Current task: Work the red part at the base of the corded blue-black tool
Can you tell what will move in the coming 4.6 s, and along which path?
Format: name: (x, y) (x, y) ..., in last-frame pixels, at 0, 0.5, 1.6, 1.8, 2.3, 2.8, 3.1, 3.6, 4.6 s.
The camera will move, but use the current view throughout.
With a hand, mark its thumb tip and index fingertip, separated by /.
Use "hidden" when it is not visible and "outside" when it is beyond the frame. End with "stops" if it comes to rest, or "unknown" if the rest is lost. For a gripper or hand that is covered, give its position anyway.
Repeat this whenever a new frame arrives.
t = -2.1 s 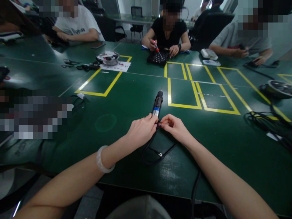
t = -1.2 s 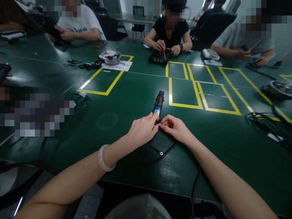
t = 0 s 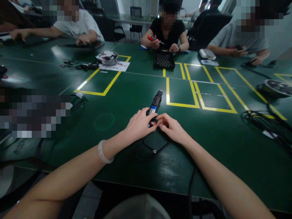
corded blue-black electric screwdriver: (153, 109) (136, 98) (100, 82) (100, 82) (119, 93) (153, 108) (157, 110) stops
left hand: (155, 125)/(157, 116) (138, 112)/(139, 104) (110, 90)/(98, 85) (110, 90)/(99, 85) (125, 102)/(119, 96) (157, 122)/(154, 111) (162, 128)/(158, 112) stops
right hand: (161, 126)/(157, 121) (164, 121)/(162, 119) (163, 122)/(161, 121) (163, 122)/(161, 121) (163, 121)/(160, 121) (158, 122)/(157, 121) (160, 126)/(161, 123) stops

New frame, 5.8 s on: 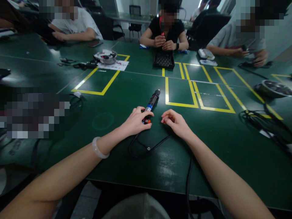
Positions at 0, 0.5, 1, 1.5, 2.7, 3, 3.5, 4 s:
corded blue-black electric screwdriver: (150, 107) (123, 94) (102, 84) (98, 82) (136, 102) (152, 106) stops
left hand: (150, 124)/(153, 116) (125, 109)/(126, 102) (104, 96)/(105, 90) (102, 93)/(101, 86) (143, 114)/(141, 109) (156, 121)/(155, 114) (156, 126)/(157, 112) (156, 126)/(156, 113)
right hand: (165, 120)/(163, 118) (165, 118)/(164, 117) (164, 119)/(163, 118) (164, 119)/(162, 119) (159, 123)/(157, 122) (156, 123)/(157, 121) (157, 124)/(158, 122) (158, 125)/(159, 123)

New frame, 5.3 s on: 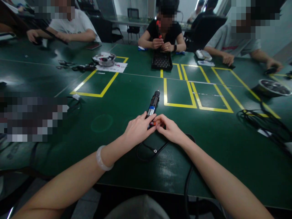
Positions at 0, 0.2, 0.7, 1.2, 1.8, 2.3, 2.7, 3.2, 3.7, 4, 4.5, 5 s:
corded blue-black electric screwdriver: (152, 108) (151, 108) (143, 104) (113, 91) (98, 84) (101, 86) (117, 96) (145, 106) (151, 109) stops
left hand: (155, 125)/(155, 115) (155, 124)/(154, 114) (145, 120)/(146, 109) (117, 102)/(115, 94) (105, 91)/(100, 85) (108, 95)/(103, 89) (124, 107)/(119, 98) (151, 121)/(148, 110) (156, 127)/(154, 114) (154, 127)/(153, 114) (154, 128)/(153, 115) (156, 128)/(157, 115)
right hand: (157, 127)/(154, 123) (157, 128)/(153, 122) (162, 122)/(159, 118) (163, 121)/(160, 118) (162, 121)/(160, 121) (162, 122)/(159, 122) (162, 120)/(159, 119) (156, 123)/(154, 120) (154, 125)/(155, 122) (156, 124)/(157, 122) (156, 124)/(158, 123) (156, 125)/(158, 125)

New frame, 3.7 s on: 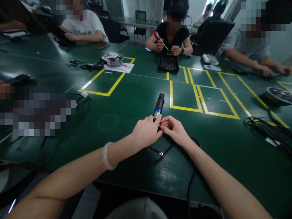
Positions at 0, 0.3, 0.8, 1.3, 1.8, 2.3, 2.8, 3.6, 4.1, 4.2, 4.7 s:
corded blue-black electric screwdriver: (158, 111) (158, 111) (158, 111) (159, 111) (159, 111) (158, 111) (150, 107) (126, 92) (108, 83) (108, 82) (110, 84)
left hand: (162, 129)/(160, 116) (160, 129)/(159, 116) (160, 130)/(159, 117) (162, 130)/(163, 117) (163, 130)/(164, 117) (161, 127)/(161, 121) (153, 123)/(154, 118) (129, 106)/(129, 102) (112, 92)/(112, 86) (111, 92)/(110, 84) (114, 95)/(111, 87)
right hand: (160, 127)/(161, 124) (162, 126)/(164, 124) (162, 127)/(164, 126) (162, 127)/(164, 127) (163, 126)/(163, 126) (165, 124)/(164, 123) (167, 122)/(166, 123) (170, 120)/(168, 121) (169, 121)/(167, 123) stops

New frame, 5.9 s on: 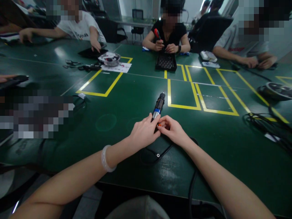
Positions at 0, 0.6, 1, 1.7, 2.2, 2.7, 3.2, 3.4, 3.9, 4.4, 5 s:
corded blue-black electric screwdriver: (157, 111) (157, 111) (156, 111) (156, 111) (157, 111) (157, 111) (151, 108) (139, 101) (119, 92) (102, 83) (105, 85)
right hand: (158, 128)/(159, 124) (160, 126)/(161, 125) (160, 129)/(160, 127) (159, 130)/(160, 127) (159, 129)/(161, 127) (163, 129)/(160, 125) (168, 124)/(165, 120) (168, 123)/(165, 120) (167, 124)/(163, 122) stops

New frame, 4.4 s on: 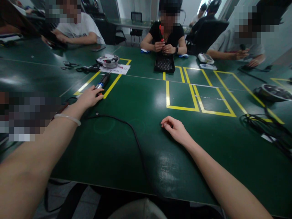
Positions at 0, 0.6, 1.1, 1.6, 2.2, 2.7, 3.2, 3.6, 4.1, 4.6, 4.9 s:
corded blue-black electric screwdriver: (101, 85) (104, 87) (126, 100) (150, 109) (153, 111) stops
left hand: (105, 94)/(103, 90) (108, 98)/(106, 92) (131, 113)/(130, 107) (153, 125)/(152, 120) (157, 128)/(156, 120) (156, 131)/(154, 115) (156, 131)/(154, 116) (155, 131)/(155, 116) (156, 130)/(156, 118) (157, 129)/(156, 120) (154, 128)/(154, 121)
right hand: (165, 125)/(162, 125) (164, 125)/(161, 125) (163, 125)/(160, 125) (156, 128)/(157, 124) (156, 127)/(157, 126) (157, 129)/(160, 126) (157, 130)/(159, 127) (157, 129)/(159, 128) (156, 129)/(158, 127) (157, 127)/(157, 127) (157, 129)/(153, 127)

